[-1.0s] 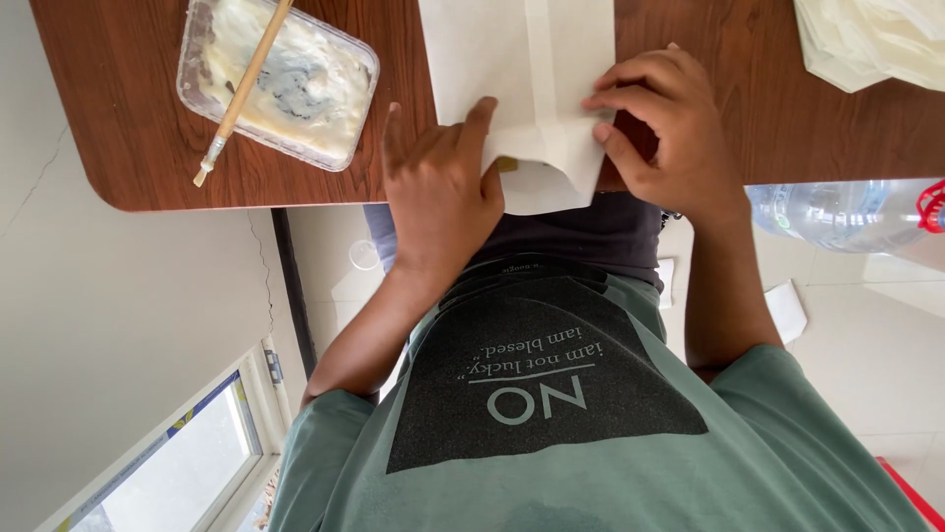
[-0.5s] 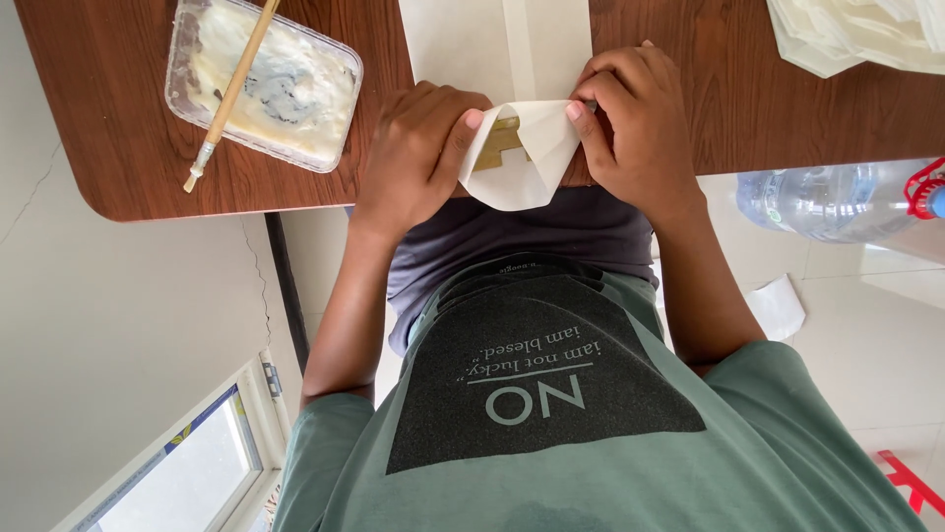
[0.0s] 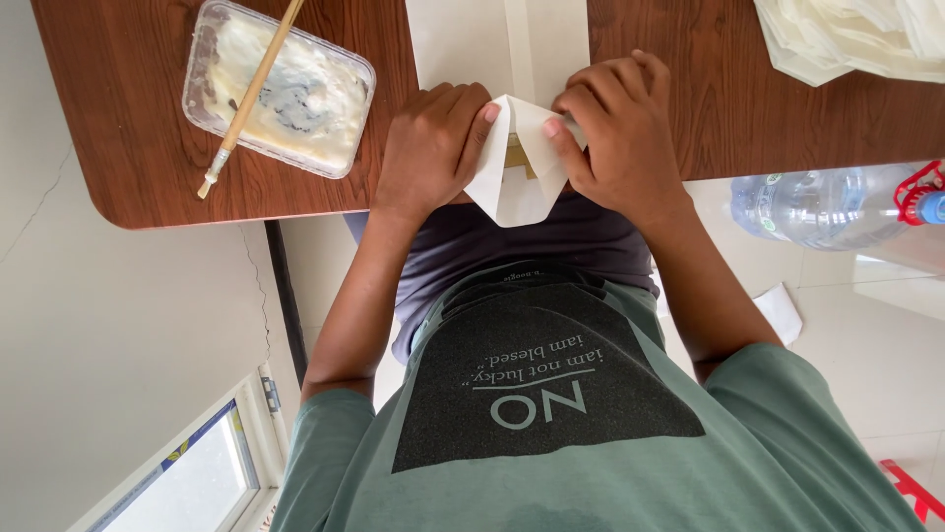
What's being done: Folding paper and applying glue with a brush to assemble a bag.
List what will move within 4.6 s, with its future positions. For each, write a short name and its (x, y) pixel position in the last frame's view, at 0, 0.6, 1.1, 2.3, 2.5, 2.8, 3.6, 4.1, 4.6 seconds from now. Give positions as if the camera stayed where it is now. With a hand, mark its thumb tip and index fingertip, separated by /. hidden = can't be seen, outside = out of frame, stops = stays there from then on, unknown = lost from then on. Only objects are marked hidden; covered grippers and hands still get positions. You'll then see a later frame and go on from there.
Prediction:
white paper bag: (505, 89) (509, 50) (513, 29) (502, 16) (504, 20) (504, 23) (508, 38) (507, 30) (508, 38)
left hand: (493, 107)/(478, 120) (505, 62)/(485, 84) (507, 21)/(499, 35) (495, 15)/(486, 34) (489, 17)/(487, 19) (485, 39)/(498, 22) (471, 64)/(504, 24) (493, 48)/(482, 35) (480, 64)/(466, 67)
right hand: (549, 117)/(565, 113) (529, 51)/(543, 79) (529, 36)/(536, 61) (509, 11)/(517, 36) (510, 21)/(525, 25) (513, 25)/(525, 18) (512, 164)/(509, 112) (537, 212)/(533, 212) (544, 73)/(561, 65)

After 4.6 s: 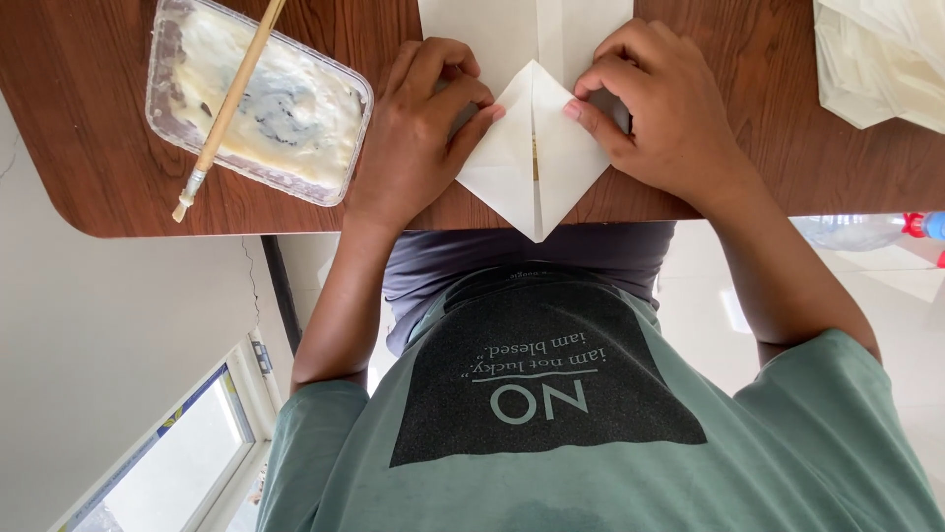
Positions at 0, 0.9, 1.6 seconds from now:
left hand: (497, 102)/(480, 105) (480, 105)/(467, 116) (465, 149)/(486, 125)
right hand: (568, 105)/(587, 97) (565, 104)/(590, 97) (548, 144)/(537, 139)

